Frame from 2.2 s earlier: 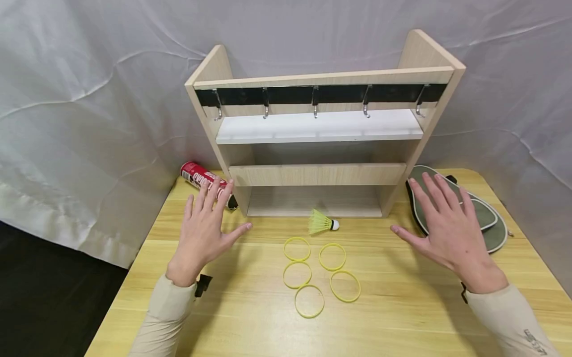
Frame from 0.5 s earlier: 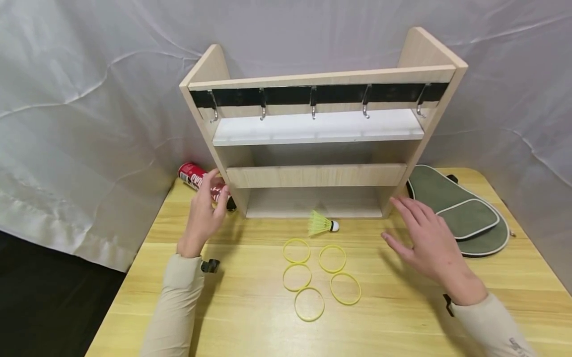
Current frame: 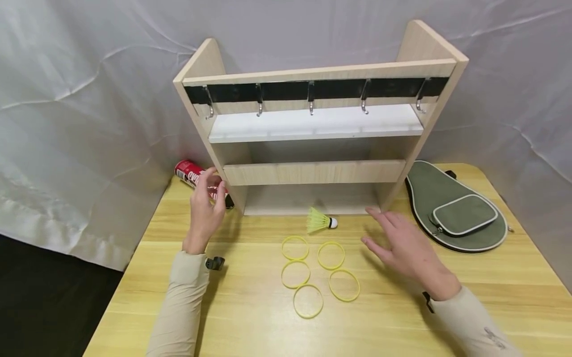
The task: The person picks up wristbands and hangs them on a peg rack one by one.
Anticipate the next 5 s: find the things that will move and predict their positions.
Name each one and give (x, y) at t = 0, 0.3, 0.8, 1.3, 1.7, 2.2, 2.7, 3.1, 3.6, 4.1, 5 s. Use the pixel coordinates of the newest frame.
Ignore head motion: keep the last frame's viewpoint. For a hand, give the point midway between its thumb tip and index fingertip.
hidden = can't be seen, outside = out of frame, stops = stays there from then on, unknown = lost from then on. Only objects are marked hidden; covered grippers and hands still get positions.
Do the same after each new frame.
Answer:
yellow wristband: (332, 255) (332, 255) (332, 255) (331, 255) (332, 256) (334, 254) (333, 243) (337, 228) (358, 195) (390, 161) (431, 118)
right hand: (368, 224) (356, 230) (342, 243) (346, 250) (346, 252) (343, 244) (347, 235) (351, 224) (376, 199) (412, 169) (452, 126)

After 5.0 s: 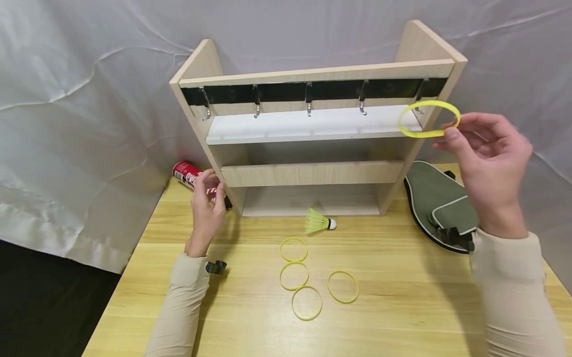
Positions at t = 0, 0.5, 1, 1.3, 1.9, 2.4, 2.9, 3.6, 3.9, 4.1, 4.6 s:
yellow wristband: (430, 119) (422, 125) (412, 125) stops
right hand: (451, 127) (439, 136) (430, 147) (423, 159) (389, 195) (363, 226) (353, 248) (349, 271) (347, 275) stops

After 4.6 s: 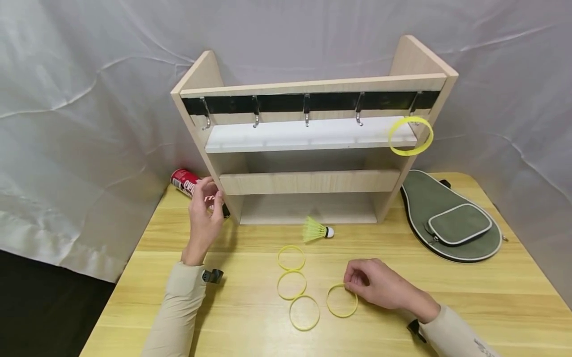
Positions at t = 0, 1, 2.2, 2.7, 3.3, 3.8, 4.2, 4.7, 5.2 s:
yellow wristband: (341, 300) (334, 262) (340, 174) (362, 139) (362, 139) (357, 136) stops
right hand: (346, 285) (346, 256) (362, 180) (383, 149) (379, 152) (372, 166) (355, 187) (327, 220) (310, 261)

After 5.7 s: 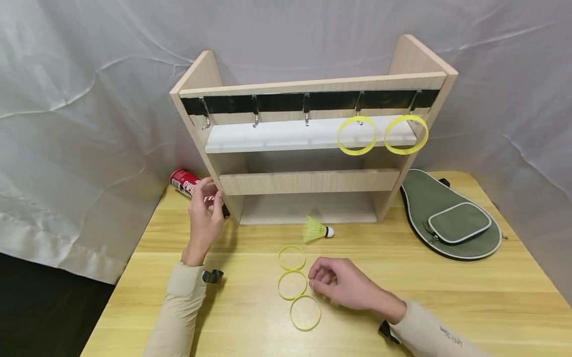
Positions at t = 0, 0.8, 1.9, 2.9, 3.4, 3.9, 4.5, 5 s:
yellow wristband: (306, 312) (305, 312) (314, 309) (314, 261) (318, 228) (314, 195) (309, 163) (308, 136)
right hand: (312, 284) (316, 303) (323, 295) (330, 257) (337, 230) (334, 202) (331, 174) (330, 148)

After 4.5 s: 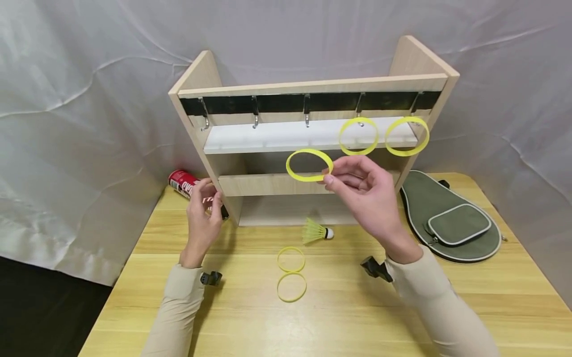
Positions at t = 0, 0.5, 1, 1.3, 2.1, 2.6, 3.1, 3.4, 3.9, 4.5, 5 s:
yellow wristband: (309, 165) (309, 138) (314, 135) (309, 137) stops
yellow wristband: (291, 287) (291, 287) (291, 287) (291, 287) (291, 287) (291, 287) (291, 287) (291, 287) (291, 288) (295, 300) (288, 273)
right hand: (331, 175) (331, 150) (333, 147) (335, 161) (321, 212) (310, 241) (305, 272) (303, 284) (303, 287) (303, 282) (303, 271)

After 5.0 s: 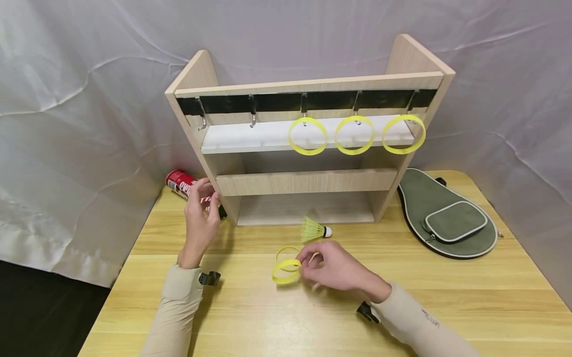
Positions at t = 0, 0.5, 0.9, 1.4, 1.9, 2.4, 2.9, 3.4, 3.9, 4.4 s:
yellow wristband: (287, 272) (281, 234) (266, 197) (256, 162) (253, 135) stops
right hand: (301, 269) (297, 235) (284, 204) (274, 170) (271, 148) (274, 151) (274, 166) (285, 191) (293, 220) (293, 242)

